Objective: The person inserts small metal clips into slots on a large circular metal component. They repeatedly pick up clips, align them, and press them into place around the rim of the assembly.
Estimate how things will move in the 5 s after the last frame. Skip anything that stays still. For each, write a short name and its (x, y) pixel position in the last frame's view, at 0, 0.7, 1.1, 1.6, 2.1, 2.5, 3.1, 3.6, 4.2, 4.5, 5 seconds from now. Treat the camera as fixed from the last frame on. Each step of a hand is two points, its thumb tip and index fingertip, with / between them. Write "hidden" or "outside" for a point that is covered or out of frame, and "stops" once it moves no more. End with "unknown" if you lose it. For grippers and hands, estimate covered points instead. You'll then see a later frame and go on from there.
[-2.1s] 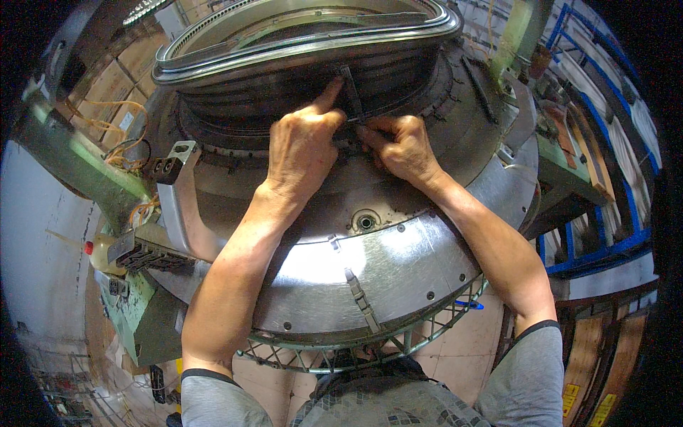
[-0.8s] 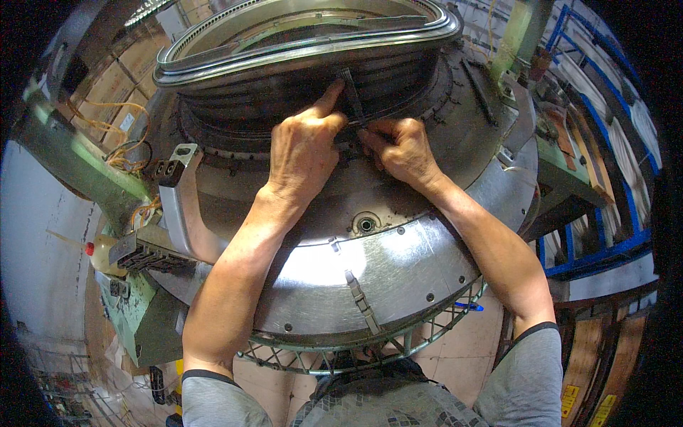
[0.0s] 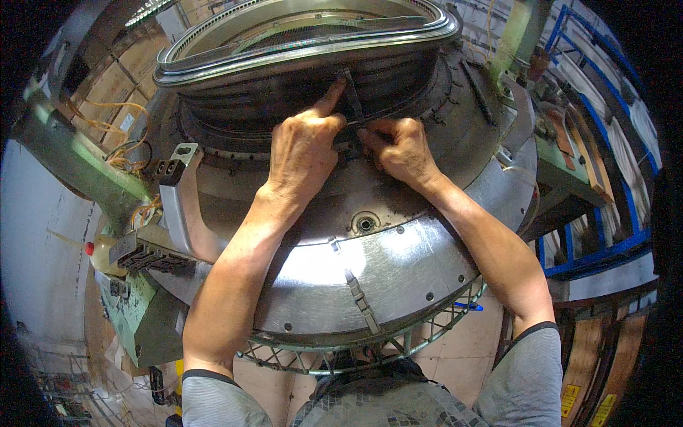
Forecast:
thin flat metal clip: (354, 96) (355, 96) (355, 96) (355, 96) (355, 96) (355, 96) (356, 97) (356, 98) (351, 123) (351, 110) (343, 102)
left hand: (321, 137)/(329, 132) (323, 138)/(334, 132) (322, 138)/(333, 131) (323, 138)/(334, 133) (324, 137)/(337, 132) (324, 136)/(335, 131) (324, 136)/(335, 133) (322, 140)/(333, 136) (322, 137)/(323, 138) (316, 131)/(321, 129) (305, 118)/(309, 117)
right hand: (363, 135)/(363, 135) (364, 135)/(364, 135) (367, 135)/(367, 136) (365, 133)/(367, 135) (365, 133)/(366, 134) (363, 133)/(366, 132) (363, 132)/(365, 130) (366, 132)/(367, 133) (371, 159)/(370, 154) (360, 141)/(368, 144) (343, 107)/(351, 111)

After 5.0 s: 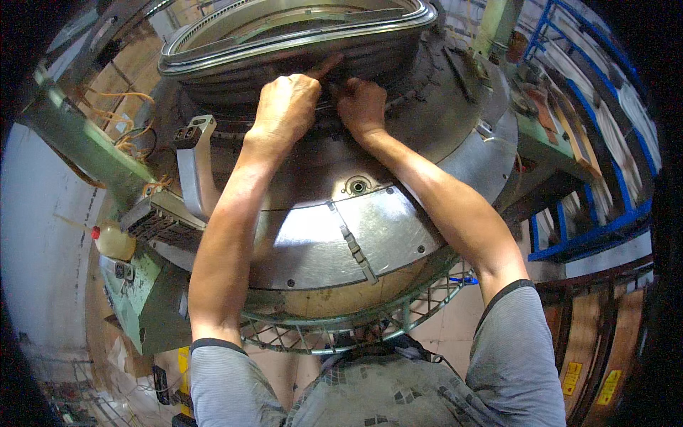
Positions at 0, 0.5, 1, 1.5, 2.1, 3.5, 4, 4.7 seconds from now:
thin flat metal clip: (334, 85) (347, 70) (333, 79) (334, 77) (333, 91) (352, 83) stops
left hand: (301, 100)/(305, 98) (299, 101)/(304, 100) (298, 105)/(302, 105) (304, 100)/(311, 97) (335, 97)/(338, 92) (327, 103)/(335, 101) (324, 110)/(338, 101) (325, 109)/(339, 103)
right hand: (334, 91)/(342, 94) (346, 81)/(358, 80) (334, 75)/(327, 72) (341, 75)/(332, 74) (347, 129)/(346, 131) (362, 109)/(364, 107) (367, 111)/(366, 111) (367, 111)/(367, 112)

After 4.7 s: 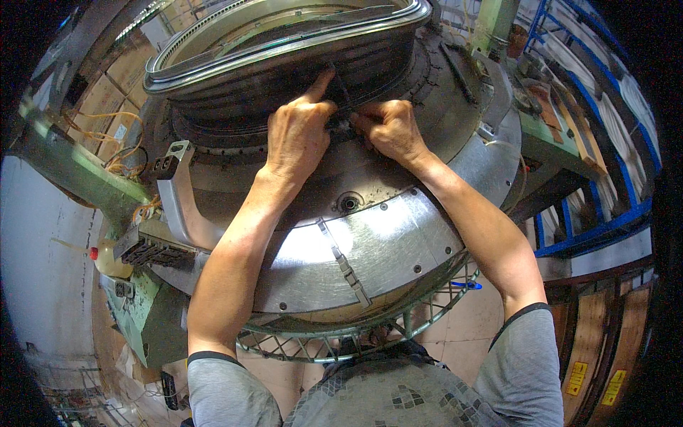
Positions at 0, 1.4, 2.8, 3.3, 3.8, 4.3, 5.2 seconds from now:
thin flat metal clip: (343, 88) (343, 112) (289, 113) (294, 105) (310, 95) stops
left hand: (314, 119)/(329, 112) (313, 125)/(321, 121) (285, 100)/(282, 97) (287, 124)/(287, 118) (298, 144)/(301, 132) (293, 145)/(304, 122) (296, 144)/(303, 125)
right hand: (360, 118)/(359, 119) (361, 130)/(362, 129) (304, 133)/(298, 138) (317, 138)/(315, 137) (322, 125)/(325, 124) stops

